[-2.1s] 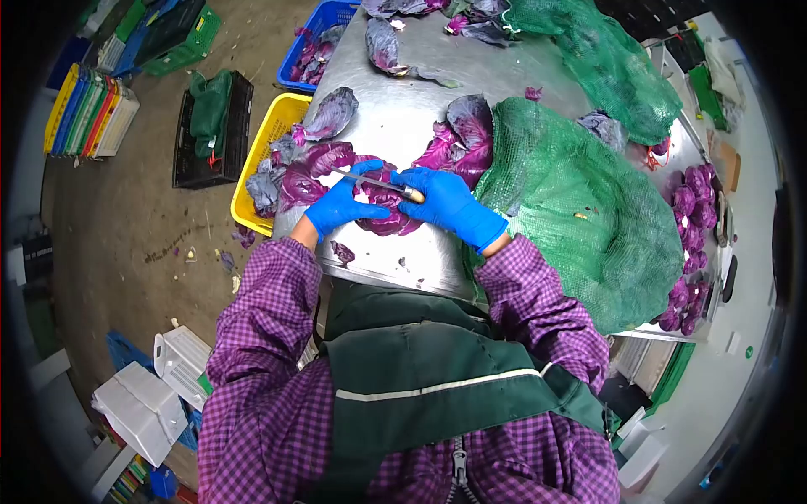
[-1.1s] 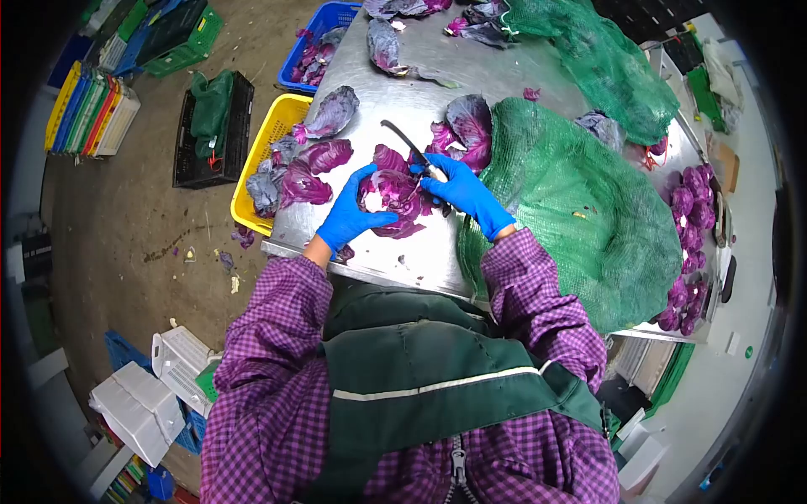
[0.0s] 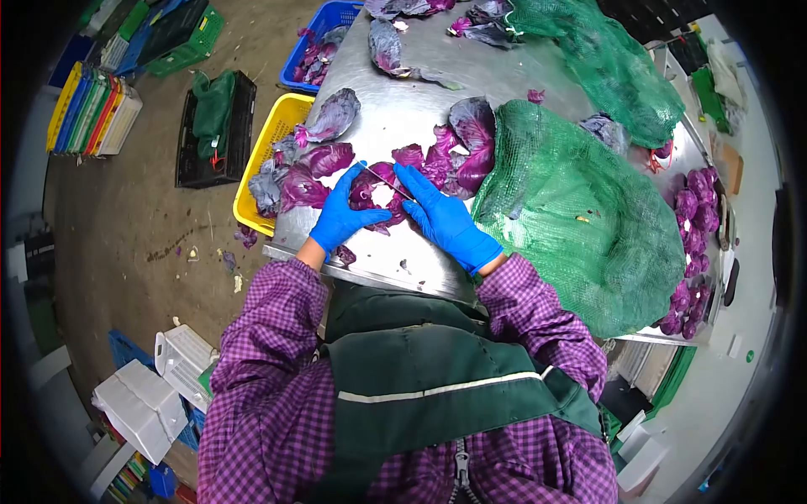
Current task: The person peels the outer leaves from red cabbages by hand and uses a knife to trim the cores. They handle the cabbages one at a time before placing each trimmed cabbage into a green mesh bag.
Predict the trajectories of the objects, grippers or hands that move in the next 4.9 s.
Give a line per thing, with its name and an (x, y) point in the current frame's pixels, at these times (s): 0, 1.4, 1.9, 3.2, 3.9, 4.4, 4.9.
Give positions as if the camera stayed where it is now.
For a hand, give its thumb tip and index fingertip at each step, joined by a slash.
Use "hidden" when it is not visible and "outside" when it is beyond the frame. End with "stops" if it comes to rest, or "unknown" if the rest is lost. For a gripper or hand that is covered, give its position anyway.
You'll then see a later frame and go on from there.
curved knife with wooden handle: (393, 188) (395, 191) (444, 149) (448, 169) (417, 193) (427, 180) (385, 204)
glossy red cabbage: (378, 197) (388, 202) (390, 208) (347, 213) (358, 225) (362, 229) (369, 233)
left hand: (388, 215)/(362, 164) (402, 221)/(368, 169) (398, 234)/(375, 176) (360, 230)/(324, 189) (371, 254)/(334, 197) (374, 260)/(344, 201) (378, 262)/(356, 204)
right hand: (406, 206)/(402, 167) (399, 206)/(393, 171) (428, 163)/(437, 160) (427, 195)/(432, 198) (410, 209)/(412, 196) (413, 192)/(423, 188) (386, 219)/(393, 204)

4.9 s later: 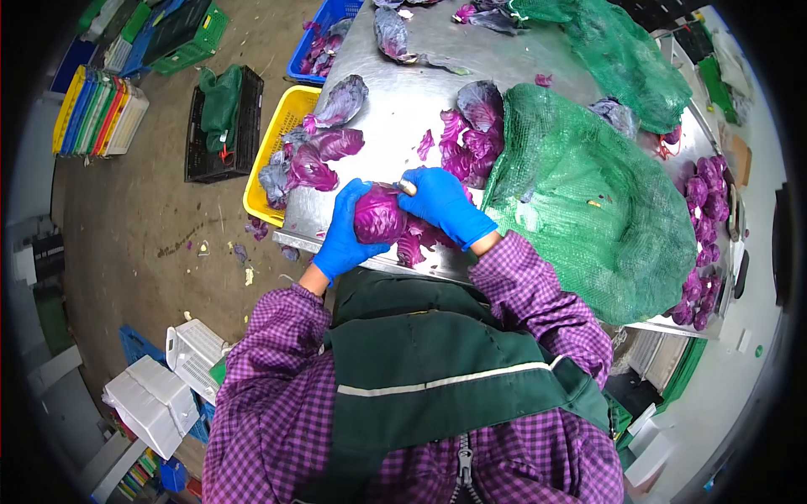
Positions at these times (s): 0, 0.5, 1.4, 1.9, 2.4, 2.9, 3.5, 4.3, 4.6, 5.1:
curved knife with wooden handle: (396, 186) (416, 159) (400, 172) (392, 171) (449, 143) (427, 183) (423, 167) (422, 182) (400, 195) (500, 145)
glossy red cabbage: (380, 215) (354, 201) (359, 201) (371, 176) (377, 189) (390, 214) (396, 203) (392, 205) (391, 213) (376, 210)
left hand: (389, 245)/(366, 186) (363, 216)/(329, 180) (359, 205)/(334, 182) (338, 176)/(351, 164) (330, 178)/(373, 169) (351, 189)/(391, 188) (365, 190)/(375, 181) (376, 200)/(372, 178) (375, 205)/(371, 185) (327, 197)/(359, 187)
right hand: (396, 201)/(404, 187) (402, 194)/(414, 179) (394, 207)/(396, 189) (386, 211)/(408, 158) (427, 185)/(438, 153) (419, 200)/(413, 180) (410, 209)/(422, 180) (418, 201)/(429, 201) (415, 215)/(425, 209) (481, 175)/(483, 180)

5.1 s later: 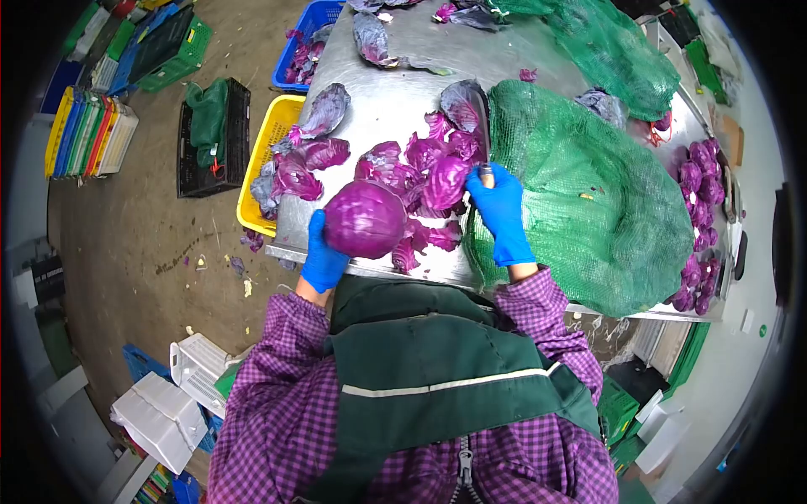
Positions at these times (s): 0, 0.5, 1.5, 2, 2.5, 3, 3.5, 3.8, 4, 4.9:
curved knife with wooden handle: (485, 145) (403, 183) (417, 171) (435, 161) (392, 195) (413, 201) (453, 161) (419, 187) (422, 177) (398, 200)
glossy red cabbage: (364, 219) (376, 210) (379, 209) (377, 215) (379, 216) (384, 225) (365, 224) (372, 207) (358, 198) (365, 214)
left hand: (315, 210)/(346, 196) (333, 202)/(366, 191) (365, 208)/(359, 179) (331, 201)/(368, 190) (340, 198)/(369, 189) (353, 209)/(374, 200) (316, 204)/(364, 190) (317, 182)/(365, 176) (314, 175)/(359, 163) (335, 196)/(368, 192)
right hand: (467, 177)/(470, 182) (392, 227)/(409, 185) (412, 202)/(418, 195) (420, 202)/(419, 193) (399, 228)/(403, 191) (414, 218)/(417, 203) (439, 190)/(451, 170) (405, 224)/(404, 220) (403, 217)/(399, 203) (397, 224)/(404, 208)

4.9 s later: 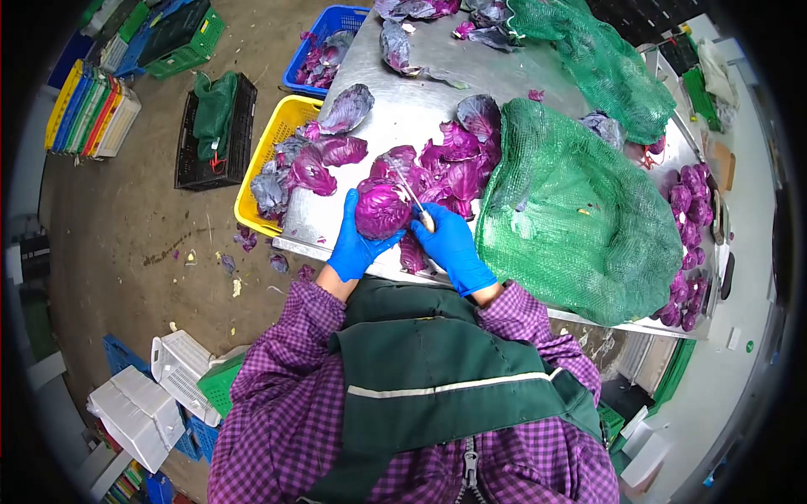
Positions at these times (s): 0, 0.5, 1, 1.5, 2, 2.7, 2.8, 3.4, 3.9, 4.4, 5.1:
curved knife with wooden handle: (415, 200) (416, 209) (418, 207) (467, 243) (607, 237) (651, 322) (651, 320) (661, 271) (634, 261) (615, 234) (660, 167)
glossy red cabbage: (382, 210) (382, 216) (385, 216) (449, 191) (526, 195) (695, 235) (692, 231) (676, 197) stops
red cabbage with grey outer leaves: hidden hidden hidden hidden hidden hidden hidden (590, 192) (527, 142) (543, 151) (461, 213)
left hand: (354, 190)/(385, 191) (351, 187)/(383, 192) (364, 190)/(390, 197) (450, 248)/(430, 167) (595, 265)/(582, 191) (714, 269)/(723, 252) (718, 247)/(711, 238) (588, 233)/(578, 232) (539, 152)/(530, 106) (561, 136)/(549, 124) (424, 207)/(445, 192)
right hand: (413, 222)/(419, 208) (417, 225)/(422, 214) (421, 210)/(422, 204) (484, 194)/(456, 194) (608, 247)/(588, 228) (651, 324)/(646, 311) (650, 322)/(646, 308) (661, 280)/(647, 267) (631, 271)/(619, 262) (606, 246)/(601, 234) (637, 172)/(641, 162)

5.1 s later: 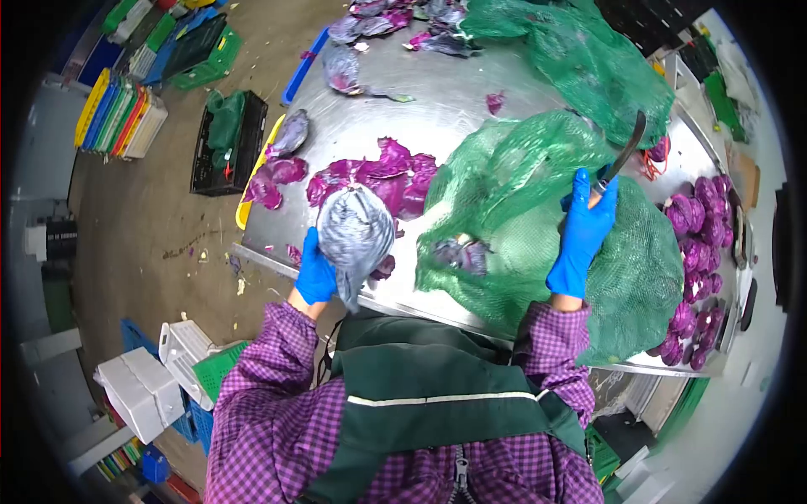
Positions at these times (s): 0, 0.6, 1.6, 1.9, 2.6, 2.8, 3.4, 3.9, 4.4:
curved knife with wooden handle: (617, 164) (373, 217) (375, 186) (376, 180) (354, 173) (352, 201) (363, 156) (344, 191) (340, 159)
red cabbage with grey outer leaves: (354, 231) (347, 205) (347, 214) (340, 201) (322, 220) (331, 216) (342, 194) (336, 204) (336, 202)
green mesh bag: (555, 233) (539, 223) stops
large grey cabbage leaf: hidden hidden hidden (287, 201) (267, 230) stops
left hand: (310, 225)/(346, 210) (357, 234)/(333, 174) (337, 238)/(325, 191) (258, 198)/(255, 180) (336, 234)/(305, 197) (345, 232)/(310, 200) (361, 210)/(315, 168) (343, 221)/(333, 174) (358, 222)/(333, 175)
right hand: (577, 173)/(589, 161) (376, 233)/(382, 225) (376, 199)/(376, 185) (369, 202)/(373, 177) (345, 196)/(358, 175) (350, 222)/(362, 221) (361, 179)/(368, 166) (358, 201)/(351, 176) (339, 180)/(342, 162)

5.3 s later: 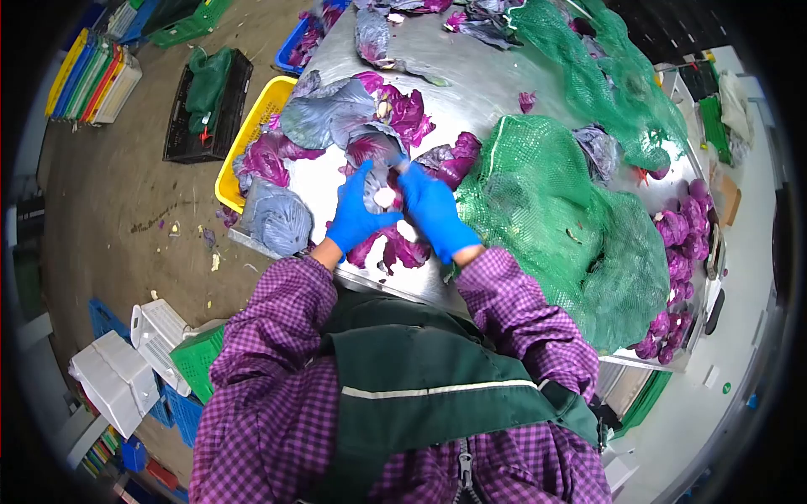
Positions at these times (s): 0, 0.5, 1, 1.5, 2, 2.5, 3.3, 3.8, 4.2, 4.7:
curved knife with wooden handle: (402, 154) (386, 180) (402, 201) (414, 149) (443, 166) (387, 191) (447, 174) (375, 211) (455, 173) (421, 204)
red cabbage with grey outer leaves: (380, 193) (364, 208) (371, 195) (382, 205) (369, 201) (377, 199) (354, 197) (371, 223) (375, 236) (383, 238)
left hand: (394, 214)/(369, 165) (365, 200)/(349, 190) (379, 217)/(356, 165) (391, 235)/(381, 171) (374, 229)/(356, 168) (386, 215)/(367, 165) (345, 211)/(342, 182) (370, 240)/(371, 189) (366, 260)/(375, 194) (373, 269)/(376, 192)
right hand: (400, 179)/(405, 154) (397, 199)/(384, 199) (403, 210)/(410, 167) (414, 158)/(411, 152) (431, 171)/(440, 148) (403, 209)/(397, 170) (442, 166)/(424, 164) (397, 231)/(391, 199) (435, 189)/(435, 179) (410, 215)/(414, 202)

